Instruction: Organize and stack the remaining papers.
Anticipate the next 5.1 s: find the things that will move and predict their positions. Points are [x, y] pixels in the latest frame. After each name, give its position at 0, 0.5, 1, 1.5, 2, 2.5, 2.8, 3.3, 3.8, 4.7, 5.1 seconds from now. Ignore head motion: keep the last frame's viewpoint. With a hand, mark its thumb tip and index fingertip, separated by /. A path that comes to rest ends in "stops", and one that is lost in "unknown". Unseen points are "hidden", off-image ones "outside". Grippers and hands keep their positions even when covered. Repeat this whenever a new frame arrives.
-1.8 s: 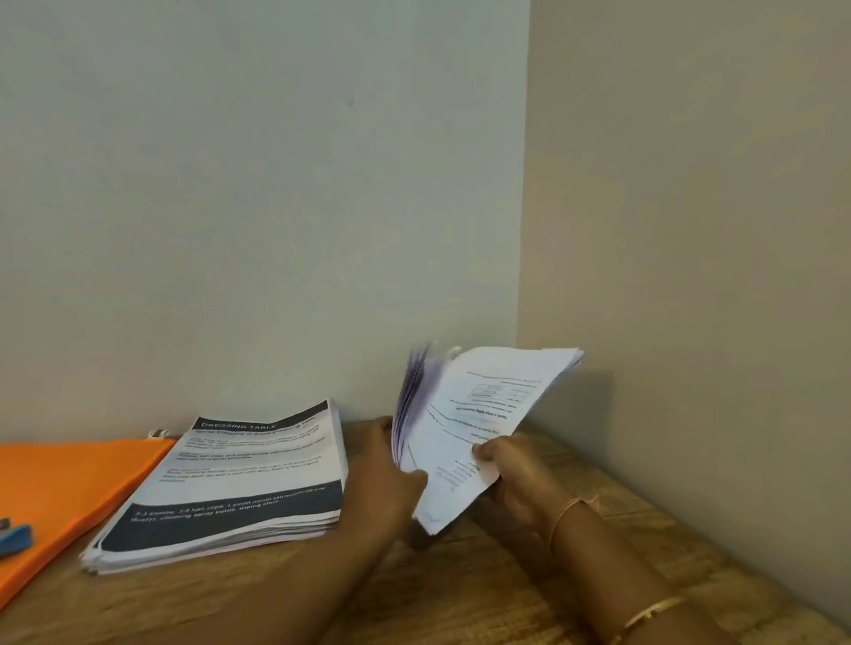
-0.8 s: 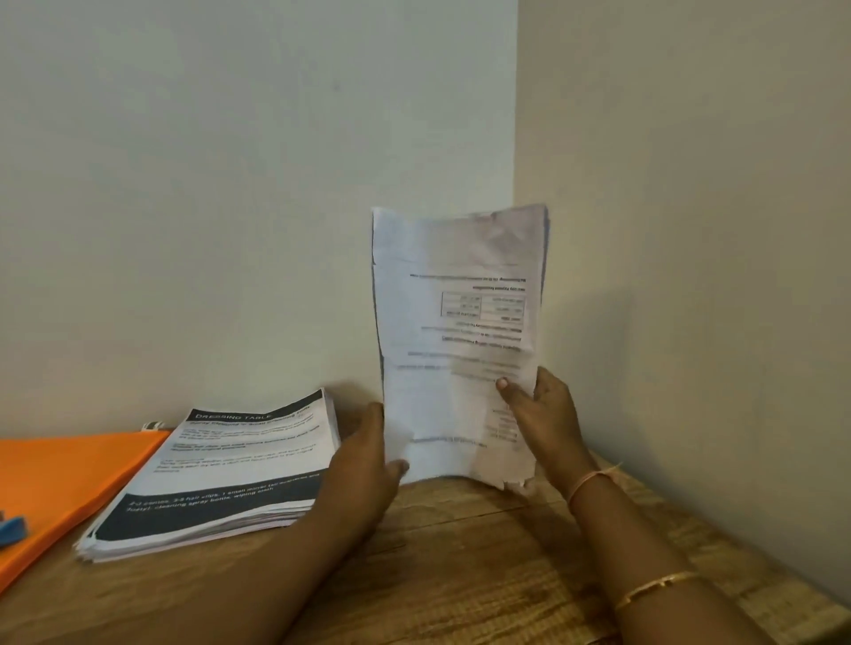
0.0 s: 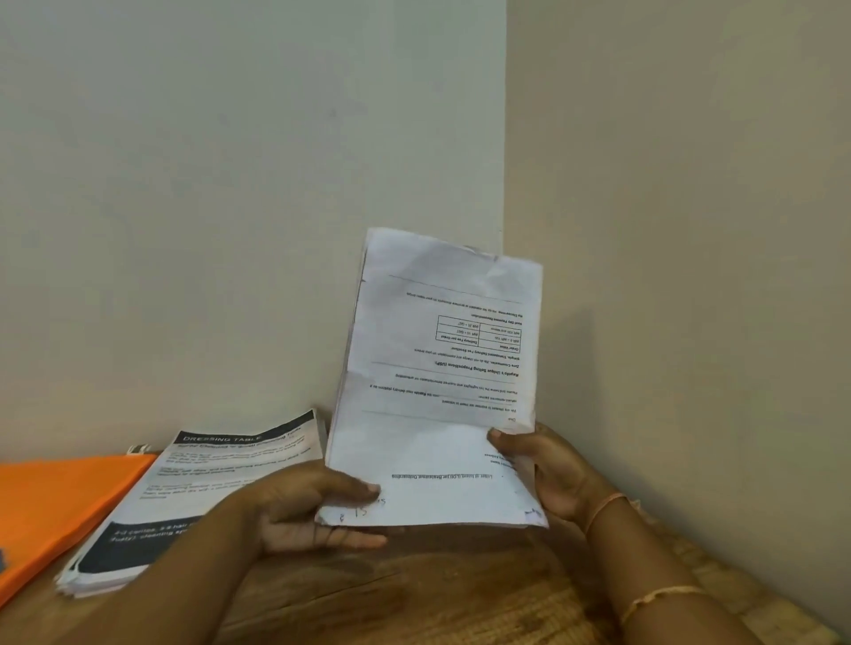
white printed form papers: [436, 383] [376, 368] [400, 401] [447, 407] [435, 419] [380, 398] [415, 411] [451, 392] [449, 379] [435, 395] [375, 401]
left hand: [387, 533]/[402, 499] [380, 442]/[377, 437] [303, 402]/[282, 382] [392, 474]/[376, 433] [383, 487]/[381, 448] [362, 442]/[365, 431] [408, 457]/[395, 443] [377, 450]/[361, 419] [389, 482]/[375, 424] [368, 441]/[378, 429] [336, 418]/[345, 403]
right hand: [483, 441]/[471, 414] [458, 402]/[430, 413] [485, 438]/[476, 431] [542, 418]/[524, 414] [534, 412]/[524, 414] [477, 397]/[471, 428] [446, 444]/[438, 437] [519, 421]/[505, 400] [520, 423]/[506, 406] [509, 432]/[492, 407] [481, 417]/[485, 421]

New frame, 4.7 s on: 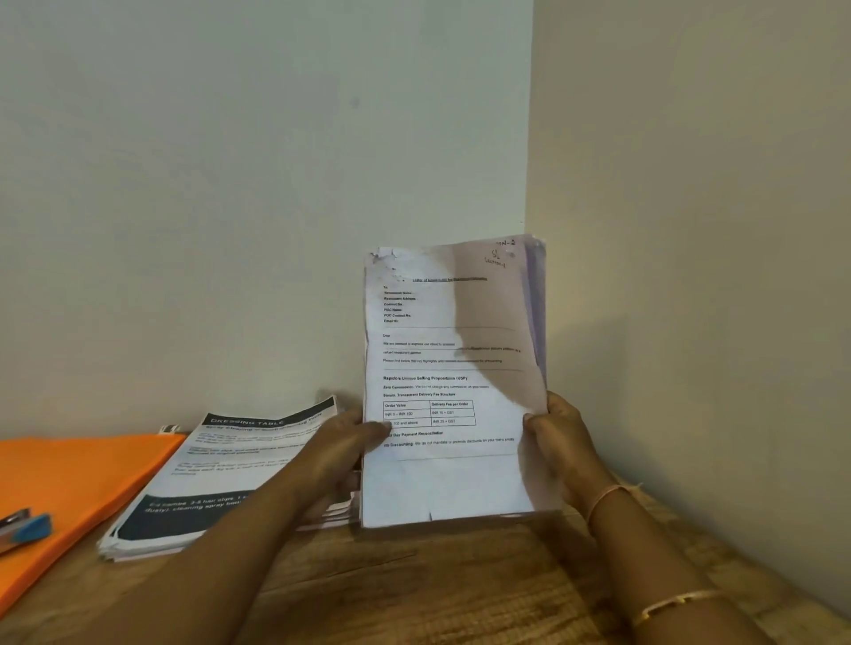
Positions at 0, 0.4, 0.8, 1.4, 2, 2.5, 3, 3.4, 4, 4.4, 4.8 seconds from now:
white printed form papers: [455, 383] [396, 388] [396, 378] [454, 375] [464, 394] [464, 403] [447, 471] [436, 471] [422, 461] [428, 462] [426, 466]
silver and blue stapler: [21, 532] [21, 532] [21, 532] [21, 532] [21, 532] [21, 532] [21, 532] [21, 532] [21, 532] [21, 532] [63, 506]
left hand: [388, 426]/[398, 415] [357, 403]/[366, 389] [376, 413]/[374, 399] [362, 424]/[347, 414] [401, 496]/[369, 458] [362, 442]/[367, 435] [346, 478]/[352, 470] [322, 450]/[331, 438] [297, 430]/[297, 419] [302, 438]/[292, 426] [98, 491]/[55, 453]
right hand: [528, 422]/[511, 397] [500, 406]/[504, 411] [465, 438]/[455, 420] [566, 394]/[546, 385] [569, 420]/[558, 407] [567, 424]/[561, 413] [511, 408]/[521, 384] [338, 449]/[320, 509] [325, 415]/[306, 422] [334, 432]/[320, 432] [329, 431]/[318, 433]

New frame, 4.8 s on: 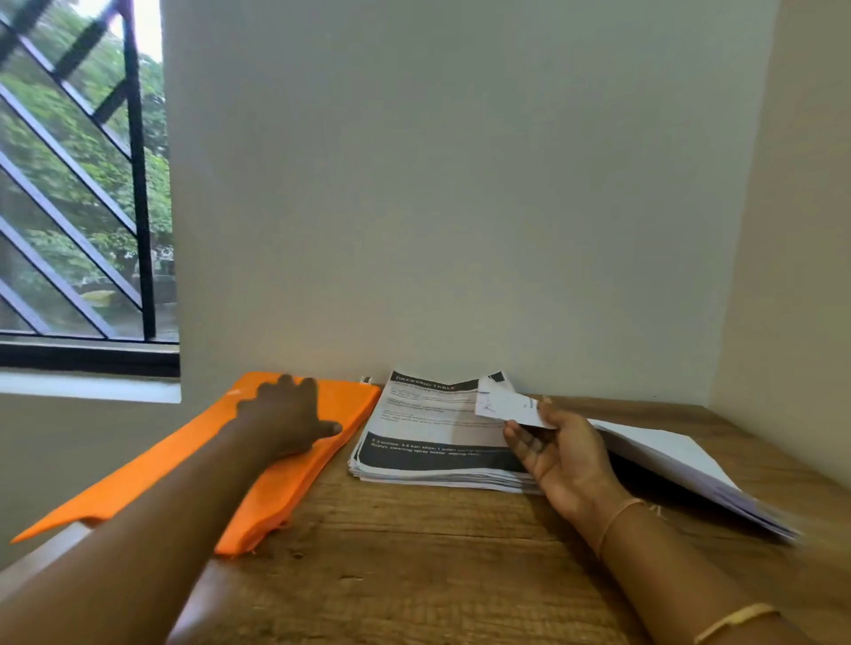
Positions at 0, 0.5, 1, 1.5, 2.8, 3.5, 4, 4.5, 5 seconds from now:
silver and blue stapler: [296, 431] [337, 410] [434, 411] [442, 422] [447, 423] [451, 436] [450, 437] [414, 415] [323, 432]
left hand: [338, 422]/[307, 387] [347, 424]/[340, 405] [451, 380]/[463, 416] [460, 384]/[474, 425] [468, 377]/[476, 417] [479, 391]/[478, 422] [478, 393]/[476, 414] [422, 369]/[432, 403] [324, 422]/[294, 426]
right hand: [529, 402]/[518, 402] [532, 398]/[520, 400] [529, 393]/[511, 397] [526, 391]/[503, 400] [508, 391]/[483, 405] [509, 392]/[483, 402] [506, 391]/[479, 401] [529, 387]/[507, 398] [526, 392]/[499, 402]

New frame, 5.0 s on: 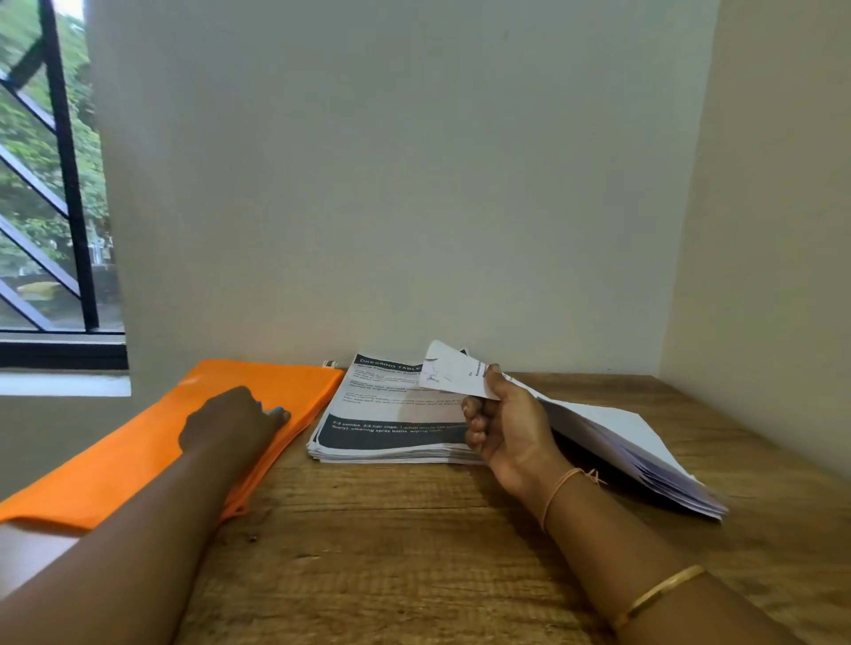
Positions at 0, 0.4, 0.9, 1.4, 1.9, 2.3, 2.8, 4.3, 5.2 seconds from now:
white printed form papers: [592, 428] [586, 429] [536, 431] [466, 463] [446, 466] [435, 453] [436, 428] [411, 405] [446, 399]
paper stack with black bands: [396, 412] [396, 412] [396, 412] [396, 412] [396, 412] [396, 412] [396, 412] [396, 412] [433, 484]
silver and blue stapler: [282, 416] [231, 434] stops
left hand: [283, 406]/[251, 412] [374, 343]/[379, 389] [382, 404]/[380, 403] [350, 385]/[351, 358] [337, 373]/[341, 343] [323, 358]/[298, 336] [383, 406]/[390, 392] [367, 408]/[360, 403] [384, 391]/[376, 364]
right hand: [484, 367]/[458, 378] [463, 375]/[450, 387] [368, 433]/[363, 477] [522, 383]/[525, 377] [507, 424]/[514, 425] [511, 409]/[527, 418] [516, 394]/[513, 407] [468, 389]/[482, 378] [513, 387]/[511, 379]

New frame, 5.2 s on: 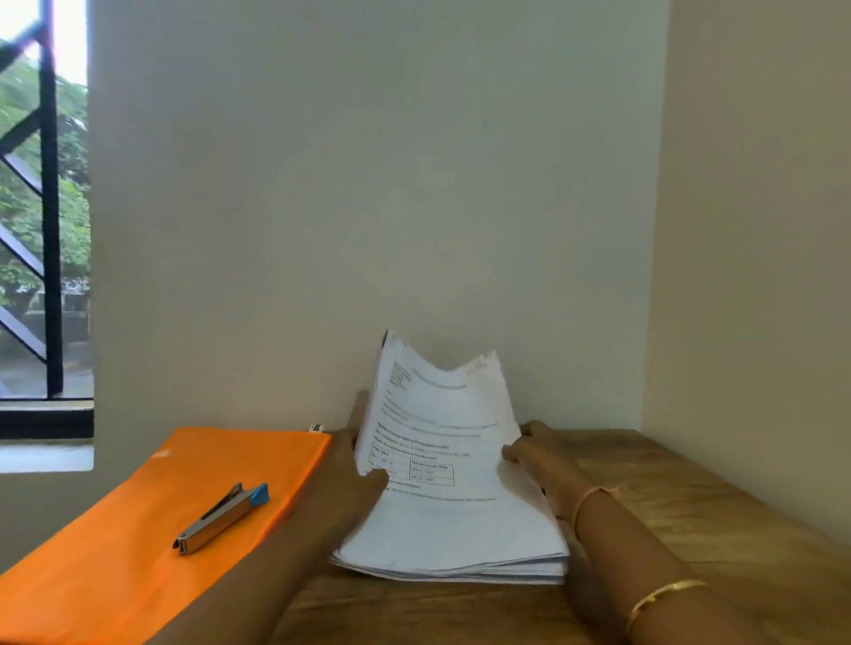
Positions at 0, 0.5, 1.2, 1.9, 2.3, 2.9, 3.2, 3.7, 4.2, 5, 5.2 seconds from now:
white printed form papers: [445, 468] [449, 387] [426, 444] [405, 404] [441, 395] [456, 428] [456, 446] [391, 408] [456, 413] [449, 385] [437, 416]
left hand: [384, 463]/[374, 434] [373, 461]/[361, 396] [396, 472]/[406, 450] [331, 418]/[325, 406] [371, 465]/[358, 421] [377, 506]/[386, 481] [384, 500]/[397, 475] [372, 445]/[369, 432] [355, 445]/[341, 419] [379, 446]/[374, 417] [388, 475]/[401, 437]
right hand: [511, 452]/[508, 444] [515, 416]/[508, 395] [501, 428]/[505, 431] [480, 435]/[473, 420] [540, 396]/[526, 384] [558, 411]/[546, 402] [560, 422]/[547, 421] [501, 396]/[471, 419] [510, 441]/[504, 400] [518, 416]/[507, 386] [512, 430]/[499, 399]

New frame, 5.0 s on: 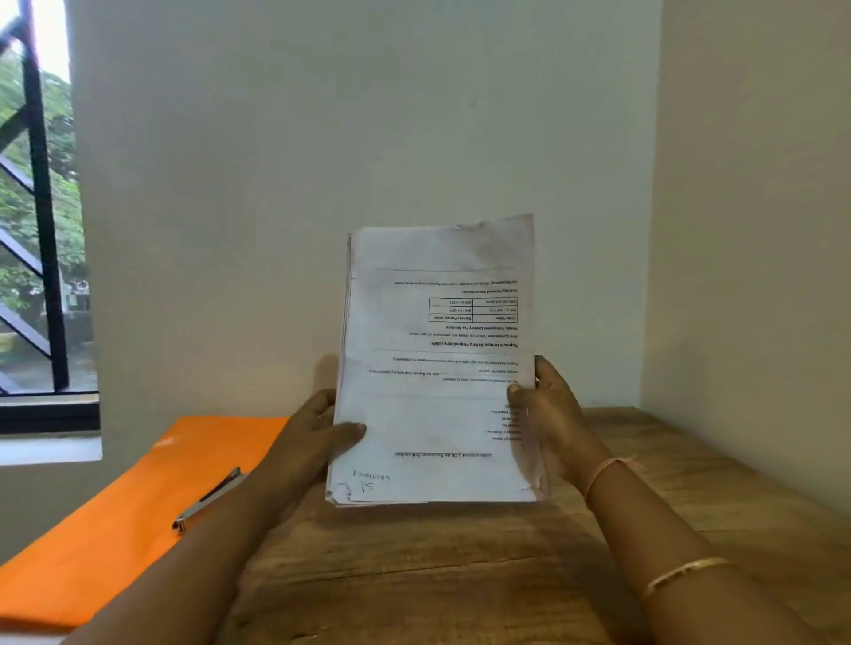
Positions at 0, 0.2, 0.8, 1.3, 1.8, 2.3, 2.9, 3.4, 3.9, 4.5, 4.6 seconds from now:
white printed form papers: [439, 366] [427, 396] [358, 373] [421, 372] [450, 372] [460, 403] [396, 397] [433, 402] [443, 332] [445, 414] [445, 443]
left hand: [368, 427]/[365, 399] [378, 455]/[392, 418] [345, 402]/[338, 385] [312, 383]/[303, 369] [345, 427]/[333, 409] [363, 468]/[366, 432] [357, 428]/[362, 407] [361, 419]/[364, 403] [371, 429]/[356, 398] [388, 489]/[393, 442] [379, 510]/[410, 467]
right hand: [510, 394]/[498, 365] [504, 409]/[490, 379] [474, 378]/[476, 393] [512, 397]/[507, 375] [559, 378]/[548, 362] [565, 410]/[553, 387] [503, 377]/[537, 401] [488, 432]/[488, 395] [510, 365]/[505, 336] [516, 425]/[508, 410] [516, 447]/[506, 443]

